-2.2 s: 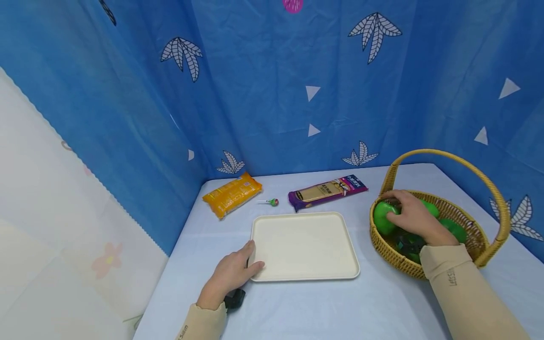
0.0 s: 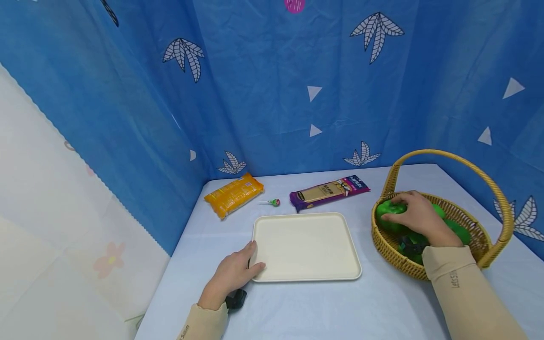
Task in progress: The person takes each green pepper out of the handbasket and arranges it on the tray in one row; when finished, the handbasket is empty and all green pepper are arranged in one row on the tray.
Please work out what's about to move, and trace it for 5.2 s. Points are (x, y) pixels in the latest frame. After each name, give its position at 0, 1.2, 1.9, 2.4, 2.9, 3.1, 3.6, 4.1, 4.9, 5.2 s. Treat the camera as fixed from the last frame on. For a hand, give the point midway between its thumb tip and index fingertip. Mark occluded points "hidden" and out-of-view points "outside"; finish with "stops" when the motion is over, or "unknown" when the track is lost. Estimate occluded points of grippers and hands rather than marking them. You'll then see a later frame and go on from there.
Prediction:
green bell pepper: (391, 215) (397, 209) (320, 210) (273, 219) (264, 219) stops
right hand: (389, 211) (398, 199) (317, 204) (269, 216) (259, 218) (260, 219) (261, 218) (265, 210) (391, 203) (400, 212)

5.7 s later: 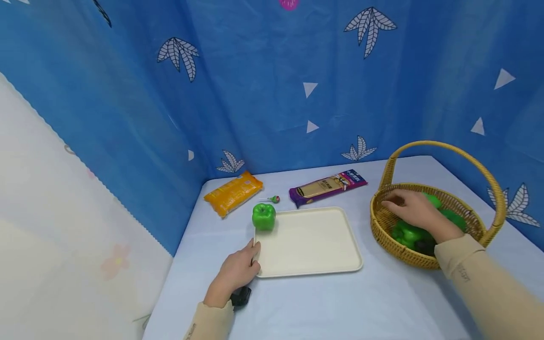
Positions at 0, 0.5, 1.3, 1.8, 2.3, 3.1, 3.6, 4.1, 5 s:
green bell pepper: (411, 234) (407, 235) (399, 228) (393, 218) (388, 210) (390, 208) (391, 207) (394, 192) (293, 215)
right hand: (385, 206) (383, 227) (382, 224) (386, 209) (390, 202) (391, 205) (391, 203) (393, 188) (291, 215)

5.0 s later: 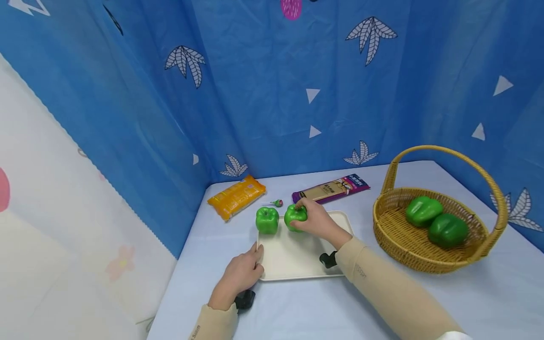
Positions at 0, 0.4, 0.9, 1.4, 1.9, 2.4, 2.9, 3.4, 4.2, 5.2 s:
green bell pepper: (424, 211) (424, 211) (424, 211) (424, 211) (424, 211) (415, 211) (408, 211) (397, 211) (395, 208) (393, 209)
right hand: (294, 218) (287, 218) (288, 212) (289, 212) (345, 181) (413, 196) (411, 201) (402, 205) (398, 204) (396, 204)

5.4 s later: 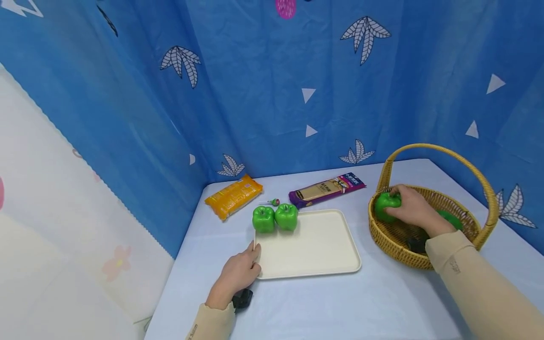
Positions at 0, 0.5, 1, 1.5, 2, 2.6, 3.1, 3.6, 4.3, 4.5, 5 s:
green bell pepper: (388, 207) (395, 192) (348, 195) (313, 212) (309, 215) stops
dark green bell pepper: (451, 222) (451, 222) (451, 222) (451, 222) (451, 222) (451, 222) (451, 222) (451, 222) (433, 224) (422, 221) (404, 217)
right hand: (391, 200) (398, 187) (348, 194) (312, 211) (307, 214) (311, 208) (368, 187) (413, 208) (419, 209) (418, 208) (409, 204)

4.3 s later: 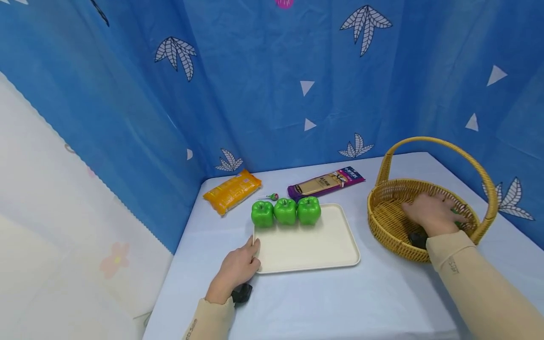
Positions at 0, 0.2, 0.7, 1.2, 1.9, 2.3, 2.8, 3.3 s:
dark green bell pepper: (438, 222) (426, 218) (407, 214) (396, 211) (393, 211) (395, 205) (391, 205) (394, 199)
right hand: (418, 203) (417, 203) (408, 199) (398, 204) (396, 203) (398, 204) (394, 206) (393, 199)

